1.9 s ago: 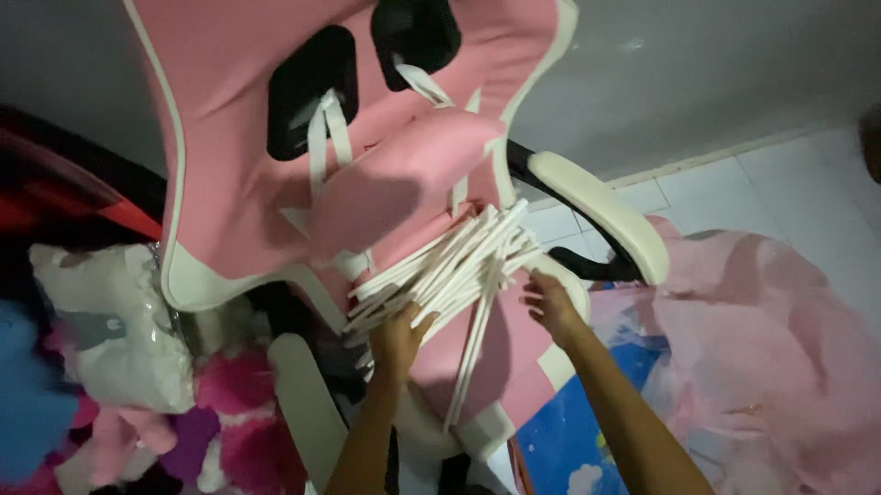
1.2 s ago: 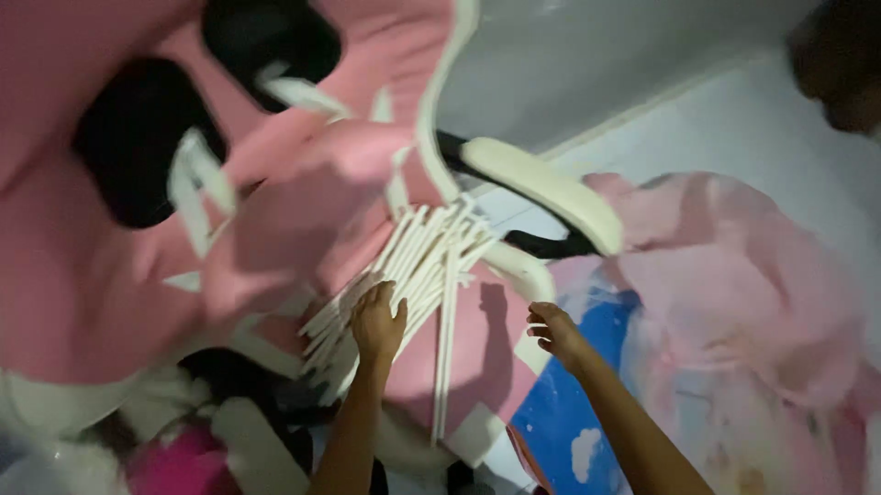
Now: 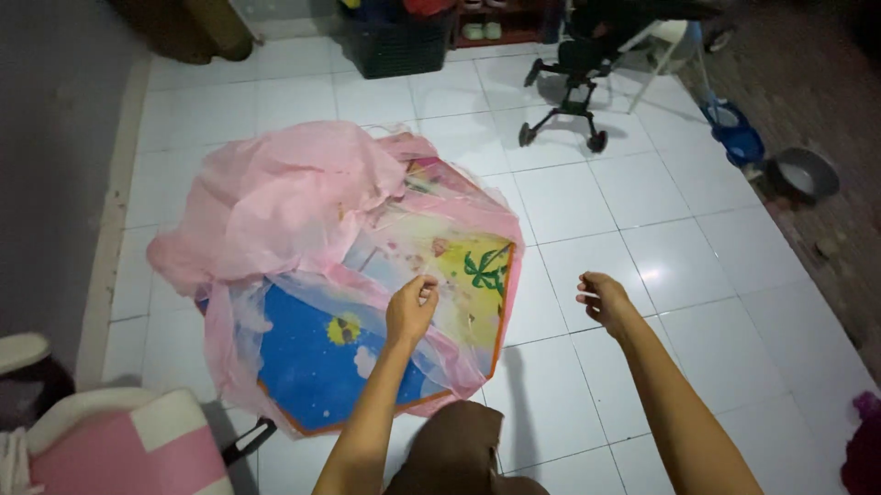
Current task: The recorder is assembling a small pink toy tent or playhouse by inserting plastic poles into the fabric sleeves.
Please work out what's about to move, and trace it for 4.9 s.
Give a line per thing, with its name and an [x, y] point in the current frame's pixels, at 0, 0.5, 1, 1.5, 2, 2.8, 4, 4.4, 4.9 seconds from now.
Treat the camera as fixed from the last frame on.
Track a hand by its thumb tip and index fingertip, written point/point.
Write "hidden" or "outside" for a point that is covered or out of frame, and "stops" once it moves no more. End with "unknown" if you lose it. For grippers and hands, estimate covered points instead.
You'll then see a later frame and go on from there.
pink fabric play tent: [344, 275] [344, 275] [344, 275] [344, 275] [344, 275] [401, 276] [409, 183] stops
left hand: [435, 291]/[434, 282] [448, 259]/[446, 252] [478, 228]/[474, 223] [522, 236]/[515, 236] [512, 256]/[508, 258] [502, 276]/[497, 279] [501, 192]/[485, 190] [486, 192]/[480, 190] [479, 186]/[474, 188]
right hand: [587, 273]/[582, 279] [573, 253]/[569, 258] [603, 226]/[599, 232] [597, 215]/[595, 220] [559, 252]/[557, 257] [515, 273]/[515, 277] [518, 132]/[509, 139] [528, 122]/[525, 131] [501, 162]/[502, 184]

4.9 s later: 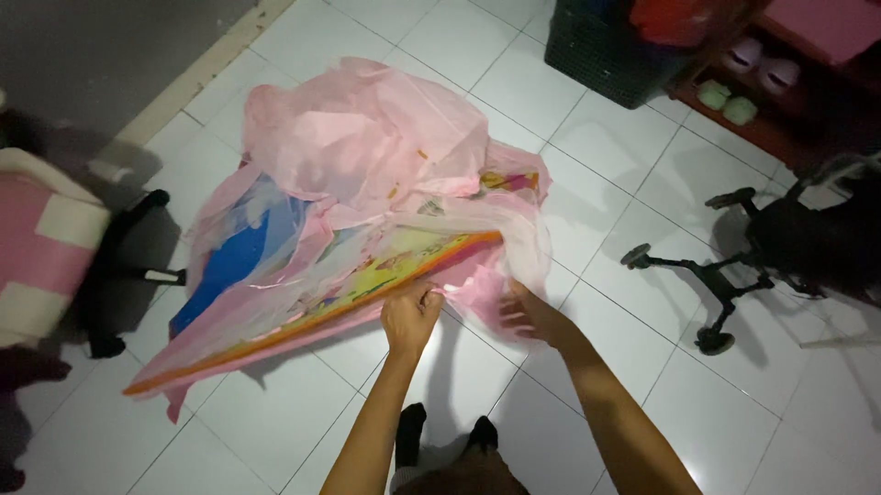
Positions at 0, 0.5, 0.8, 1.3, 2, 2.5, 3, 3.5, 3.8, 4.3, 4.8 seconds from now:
pink fabric play tent: [358, 234] [354, 245] [358, 252] [376, 228] [360, 241] [362, 251] [356, 243] [364, 244] [347, 253] [329, 263] [294, 268]
white plastic corner connector: hidden [447, 268] [435, 276] [320, 246] [433, 299] [383, 316] [391, 300] [341, 324] [403, 300] [337, 304] [289, 346]
long white plastic pole: hidden hidden hidden [503, 251] [443, 261] [403, 263] [365, 276] [321, 277] [254, 340] [229, 332] [189, 318]
left hand: [435, 294]/[434, 290] [429, 317]/[431, 313] [446, 284]/[432, 270] [339, 242]/[330, 248] [439, 270]/[438, 280] [384, 279]/[390, 283] [373, 265]/[383, 280] [321, 268]/[343, 292] [387, 254]/[407, 267] [305, 275]/[315, 277] [267, 300]/[270, 309]
right hand: [513, 284]/[501, 304] [461, 254]/[451, 268] [448, 259]/[440, 274] [506, 232]/[498, 246] [455, 240]/[444, 257] [453, 231]/[444, 243] [466, 226]/[456, 245] [474, 222]/[460, 229] [412, 243]/[409, 259] [486, 207]/[515, 205] [429, 210]/[435, 207]

